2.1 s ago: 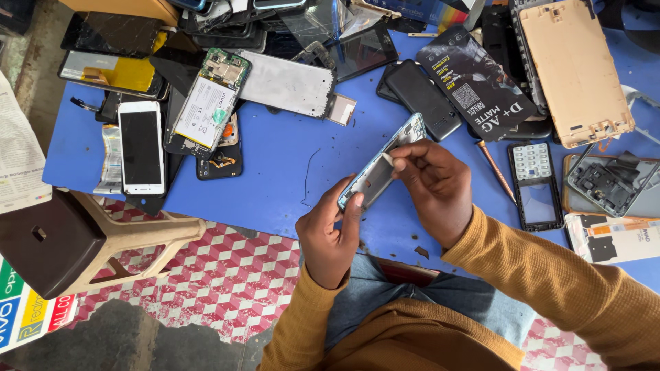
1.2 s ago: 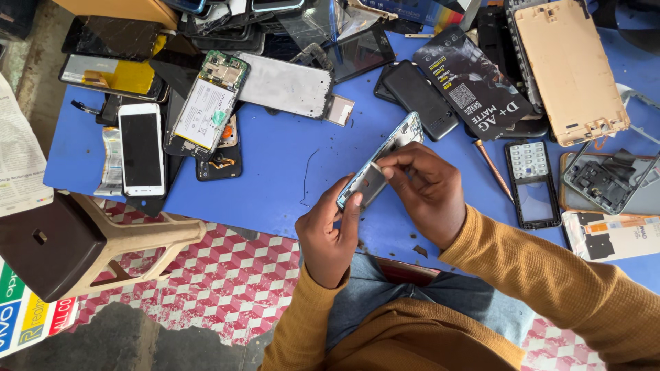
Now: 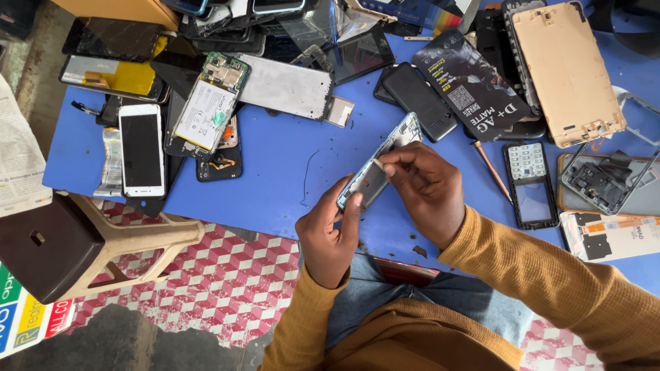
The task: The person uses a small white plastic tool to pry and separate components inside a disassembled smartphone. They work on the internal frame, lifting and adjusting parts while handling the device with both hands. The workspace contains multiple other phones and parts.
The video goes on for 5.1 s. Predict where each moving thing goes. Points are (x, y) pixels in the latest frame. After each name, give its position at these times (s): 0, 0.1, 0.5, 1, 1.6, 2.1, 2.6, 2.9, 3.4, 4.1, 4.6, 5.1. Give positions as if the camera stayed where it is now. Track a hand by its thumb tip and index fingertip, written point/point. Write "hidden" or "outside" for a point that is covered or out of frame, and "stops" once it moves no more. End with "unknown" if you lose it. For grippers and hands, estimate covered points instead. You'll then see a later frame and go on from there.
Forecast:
small white pry tool: (378, 164) (377, 164) (378, 165) (372, 170) (402, 146) (391, 162) (365, 178) (364, 181) (361, 185) stops
left hand: (357, 195)/(352, 175) (357, 195)/(352, 175) (358, 195)/(351, 174) (358, 195)/(351, 175) (357, 194)/(347, 173) (359, 193)/(349, 172) (356, 194)/(346, 171) (356, 194)/(348, 172) (356, 194)/(352, 177) (357, 193)/(354, 183) (358, 194)/(356, 195) (356, 191)/(355, 194)
right hand: (387, 171)/(381, 161) (388, 172)/(382, 162) (388, 173)/(382, 163) (381, 179)/(376, 170) (413, 149)/(407, 148) (399, 162)/(396, 158) (378, 188)/(377, 175) (379, 186)/(373, 171) (379, 186)/(376, 173) (376, 188)/(376, 179) stops

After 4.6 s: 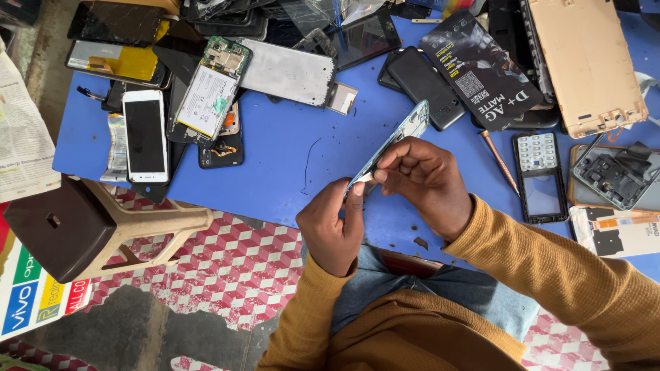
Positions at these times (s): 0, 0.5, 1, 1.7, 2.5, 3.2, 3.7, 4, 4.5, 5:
left hand: (361, 183)/(358, 184) (358, 180)/(357, 183) (358, 181)/(355, 183) (356, 179)/(352, 185) (358, 178)/(351, 171) stops
right hand: (381, 177)/(380, 167) (382, 178)/(379, 168) (383, 177)/(373, 174) (379, 180)/(375, 185) (382, 169)/(377, 175) (384, 172)/(379, 177) (381, 173)/(376, 178) stops

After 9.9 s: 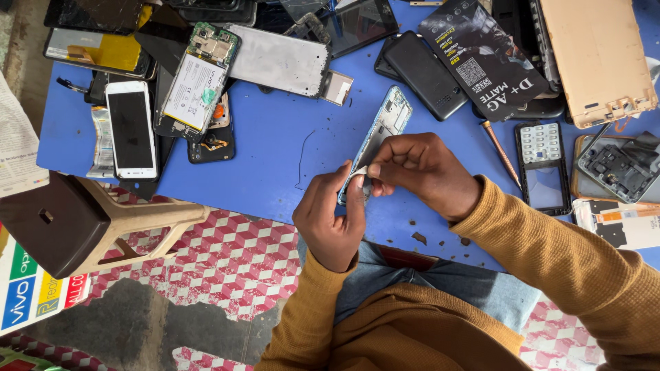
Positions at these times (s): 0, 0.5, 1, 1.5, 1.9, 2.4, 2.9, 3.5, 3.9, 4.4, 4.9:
small white pry tool: (361, 171) (370, 147) (367, 146) (366, 164) (377, 151) (369, 157) (370, 156) (371, 158) (370, 156) (369, 157) (363, 161)
left hand: (357, 177)/(348, 165) (354, 173)/(343, 159) (351, 172)/(341, 156) (347, 176)/(342, 160) (350, 180)/(338, 162) (350, 178)/(335, 160) (348, 185)/(339, 163) (347, 184)/(334, 161) (349, 181)/(335, 158) (352, 182)/(332, 155) (352, 182)/(327, 154)
right hand: (377, 170)/(372, 177) (388, 154)/(376, 149) (382, 160)/(373, 146) (384, 161)/(373, 151) (382, 161)/(386, 151) (379, 168)/(373, 154) (379, 169)/(375, 153) (381, 169)/(377, 153) (382, 168)/(374, 150) (379, 164)/(372, 152) (375, 171)/(367, 158)

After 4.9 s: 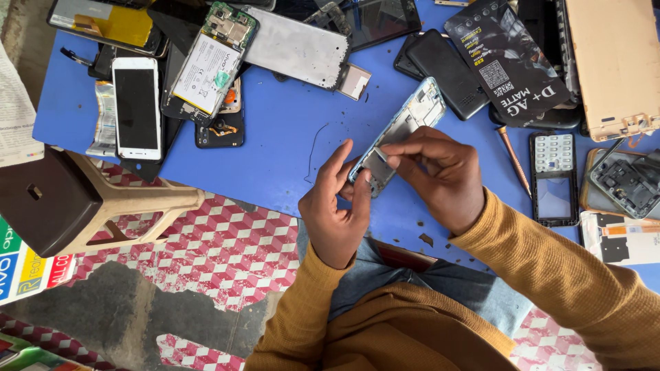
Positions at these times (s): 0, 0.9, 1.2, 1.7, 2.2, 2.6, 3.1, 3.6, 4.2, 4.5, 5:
small white pry tool: (381, 154) (385, 153) (381, 154) (385, 150) (383, 153) (383, 152) (382, 160) (390, 141) (383, 147) stops
left hand: (368, 174)/(347, 143) (369, 175)/(348, 143) (366, 176)/(346, 144) (367, 175)/(346, 142) (368, 175)/(346, 142) (367, 176)/(346, 144) (370, 173)/(348, 141) (365, 169)/(340, 135) (364, 169)/(338, 132) stops
right hand: (391, 165)/(385, 151) (396, 162)/(389, 150) (392, 164)/(385, 151) (397, 160)/(390, 147) (394, 162)/(388, 150) (394, 162)/(388, 149) (392, 167)/(384, 155) (403, 149)/(398, 136) (394, 155)/(385, 143) stops

